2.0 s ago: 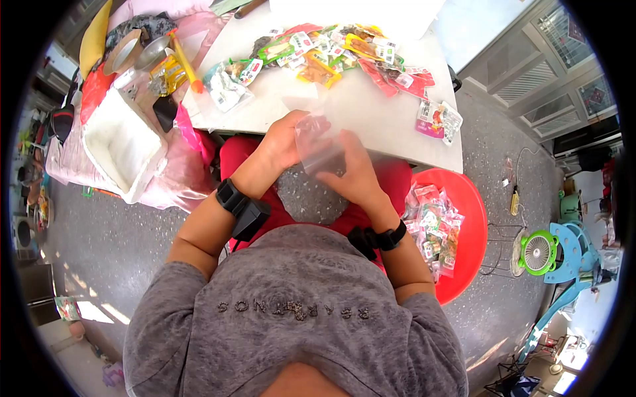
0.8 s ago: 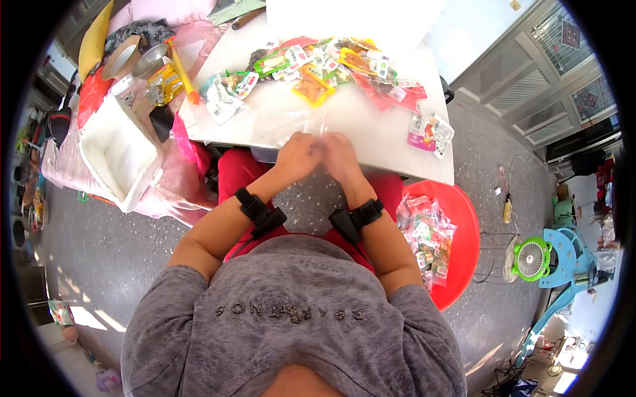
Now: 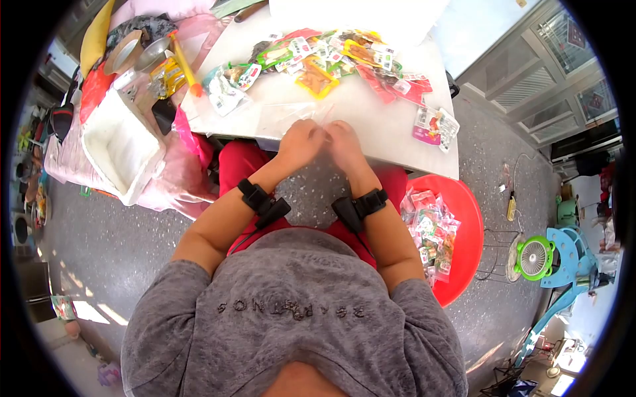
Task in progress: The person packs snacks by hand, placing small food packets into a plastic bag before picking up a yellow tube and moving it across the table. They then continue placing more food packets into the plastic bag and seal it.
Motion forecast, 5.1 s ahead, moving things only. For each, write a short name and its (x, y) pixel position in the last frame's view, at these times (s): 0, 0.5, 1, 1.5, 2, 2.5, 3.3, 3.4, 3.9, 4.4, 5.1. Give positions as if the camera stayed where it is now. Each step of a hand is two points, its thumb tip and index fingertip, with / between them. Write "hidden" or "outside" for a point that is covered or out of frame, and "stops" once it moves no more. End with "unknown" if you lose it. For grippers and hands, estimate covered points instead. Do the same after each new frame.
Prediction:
clear plastic zip bag: (294, 120) (295, 95) (299, 100) (290, 109) (291, 111) (297, 107) (307, 104) stops
red snack packet: (376, 84) (376, 84) (374, 80) (374, 112) (355, 133) (324, 118) (309, 104) stops
clear packet of dark meat: (390, 78) (390, 78) (390, 78) (390, 78) (390, 78) (390, 78) (390, 78) (390, 78) (390, 78) (395, 79) (367, 99)
left hand: (319, 132)/(314, 133) (308, 116)/(309, 113) (310, 126)/(310, 123) (317, 125)/(314, 125) (329, 131)/(326, 128) (335, 135)/(335, 132) (328, 137)/(326, 136) stops
right hand: (329, 126)/(325, 128) (334, 114)/(334, 114) (387, 101)/(389, 94) (399, 123)/(396, 127) (377, 134)/(377, 138) (347, 132)/(342, 129) (377, 114)/(377, 110) (393, 109)/(394, 105) (400, 95)/(399, 92) (401, 92)/(402, 90) (382, 125)/(379, 120)

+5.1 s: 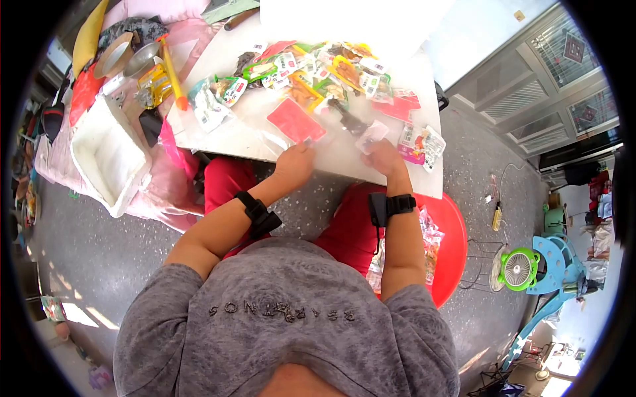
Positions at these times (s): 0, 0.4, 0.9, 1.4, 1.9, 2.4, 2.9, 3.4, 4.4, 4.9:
clear plastic zip bag: (291, 125) (290, 124) (288, 123) (286, 125) (280, 133) (280, 133) (280, 133) (285, 132) (278, 136) (279, 138)
red snack packet: (395, 110) (395, 110) (387, 110) (395, 115) (328, 136) (345, 166) (345, 192) (352, 173) (307, 142) (285, 139)
left hand: (309, 159)/(308, 158) (309, 159)/(308, 159) (309, 160)/(309, 158) (309, 160)/(307, 159) (345, 166)/(349, 159) (330, 185)/(335, 174) (323, 181)/(323, 173) (306, 157)/(304, 153) (314, 162)/(314, 156) (311, 169)/(311, 166)
right hand: (366, 146)/(364, 141) (401, 114)/(410, 112) (392, 109)/(403, 106) (406, 117)/(408, 116) (352, 158)/(351, 153) (343, 175)/(345, 164) (361, 185)/(361, 180) (365, 172)/(362, 167) (319, 152)/(311, 149) (313, 152)/(306, 155)

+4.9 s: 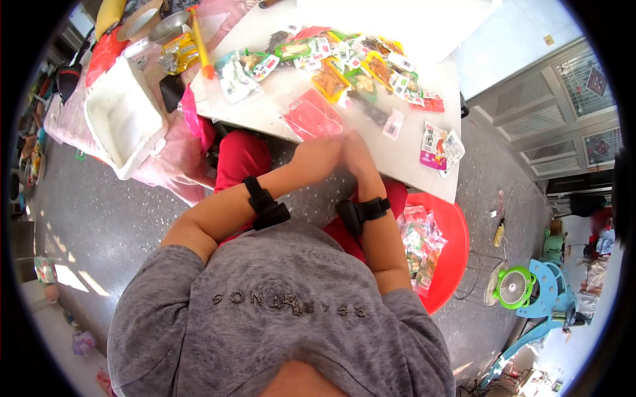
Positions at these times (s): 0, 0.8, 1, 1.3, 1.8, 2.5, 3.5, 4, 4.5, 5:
clear plastic zip bag: (311, 116) (312, 106) (311, 105) (310, 103) (310, 101) (303, 112) (302, 118) stops
red snack packet: (311, 121) (297, 110) stops
red snack packet: (429, 103) (429, 103) (429, 103) (430, 99) (435, 93) (373, 126) (372, 151) (364, 165) (375, 164) (361, 152)
left hand: (336, 153)/(336, 150) (330, 151)/(331, 127) (330, 151)/(330, 126) (331, 151)/(331, 127) (331, 150)/(330, 127) (339, 157)/(348, 132) (329, 157)/(327, 144) (326, 151)/(324, 147) (329, 151)/(324, 148) (334, 151)/(331, 147)
right hand: (339, 136)/(332, 139) (419, 115)/(417, 113) (431, 115)/(432, 114) (435, 100)/(435, 101) (441, 96)/(440, 98) (391, 126)/(392, 122) (397, 160)/(394, 155) (386, 173)/(383, 170) (393, 175)/(392, 172) (379, 159)/(376, 156)

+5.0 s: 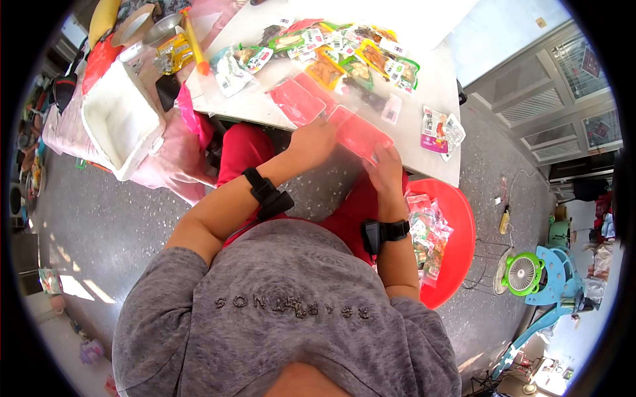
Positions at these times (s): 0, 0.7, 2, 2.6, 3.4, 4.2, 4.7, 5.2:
clear plastic zip bag: (302, 102) (308, 101) (308, 99) (318, 148) (449, 214) (430, 227) hidden hidden
red snack packet: (316, 91) (311, 84) (318, 93) (321, 162) (445, 215) hidden hidden hidden
red snack packet: (296, 102) (291, 98) (296, 99) (298, 159) (440, 217) hidden hidden hidden
red snack packet: (360, 134) (326, 107) (308, 97) (320, 167) (448, 224) hidden hidden hidden
left hand: (333, 136)/(329, 132) (331, 138)/(329, 135) (316, 133)/(321, 125) (322, 115)/(328, 119) (291, 162)/(291, 166) (292, 167)/(292, 170) (280, 158)/(280, 159) (146, 123)/(138, 117)
right hand: (380, 142)/(376, 140) (343, 125)/(339, 125) (364, 129)/(368, 124) (350, 153)/(355, 137) (468, 227)/(463, 226) (444, 258)/(443, 259) (423, 209)/(422, 208) (390, 173)/(394, 168)

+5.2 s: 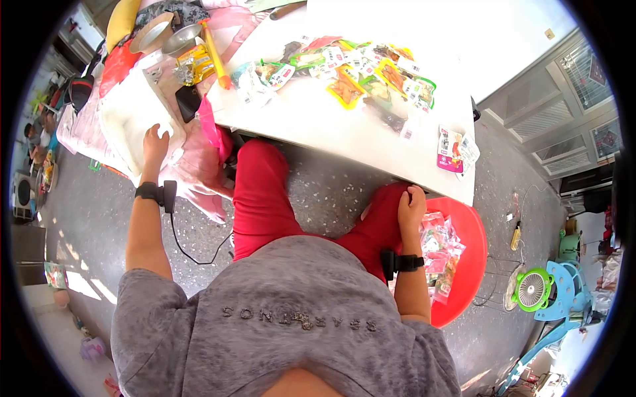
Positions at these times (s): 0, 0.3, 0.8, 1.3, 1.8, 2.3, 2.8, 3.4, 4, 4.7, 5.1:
clear packet of dark meat: (392, 120) (392, 120) (392, 120) (392, 120) (392, 120) (392, 120) (392, 120) (392, 120) (392, 120) (385, 116) (373, 120)
clear plastic zip bag: hidden hidden hidden (192, 107) (324, 148) (325, 132) (321, 119) stops
left hand: (166, 133)/(158, 126) (159, 144)/(154, 143) (151, 131)/(149, 136) (186, 104)/(188, 110) (303, 111)/(317, 113) (284, 106)/(281, 111) (342, 140)/(335, 133) (343, 137)/(339, 141) (345, 141)/(345, 133) (347, 138)/(345, 138) (349, 142)/(346, 142)
right hand: (407, 192)/(410, 188) (405, 192)/(408, 188) (405, 191)/(407, 188) (403, 189)/(406, 185) (353, 150)/(335, 146) (367, 147)/(366, 149) (354, 133)/(352, 134) (355, 133)/(351, 133) (361, 133)/(360, 133) (394, 131)/(405, 119) (397, 129)/(402, 123)

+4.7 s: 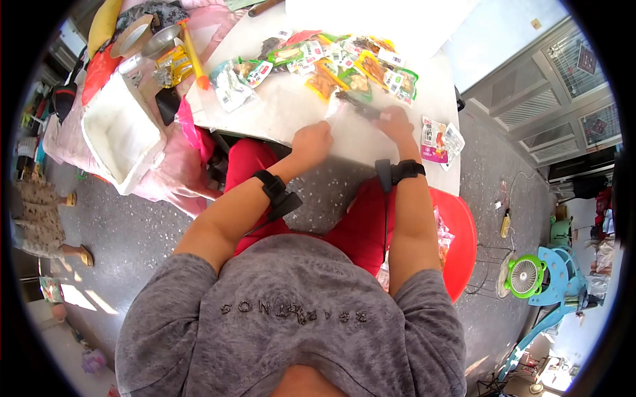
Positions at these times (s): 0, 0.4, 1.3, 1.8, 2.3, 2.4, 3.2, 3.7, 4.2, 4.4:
clear packet of dark meat: (366, 109) (353, 113) (375, 152) (344, 136) (342, 120) (340, 116) (333, 105) stops
clear plastic zip bag: (303, 114) (303, 114) (306, 118) (315, 118) (331, 114) (332, 113) (328, 112) (328, 112) (328, 112) (331, 116)
clear packet of dark meat: hidden hidden hidden hidden hidden hidden (278, 55) (300, 52) (353, 127) (381, 142)
left hand: (327, 133)/(324, 133) (329, 137)/(326, 137) (331, 136)/(328, 136) (345, 144)/(342, 144) (342, 151)/(346, 147) (341, 148)/(346, 144) (277, 69)/(278, 66) (295, 68)/(294, 67) (355, 140)/(362, 135) (347, 152)/(348, 135)
right hand: (375, 124)/(386, 111) (378, 122)/(383, 115) (405, 147)/(403, 144) (368, 139)/(369, 134) (364, 137)/(365, 136) (363, 134)/(363, 133) (370, 139)/(372, 136) (369, 139)/(372, 135) (370, 153)/(370, 152) (391, 165)/(393, 166)

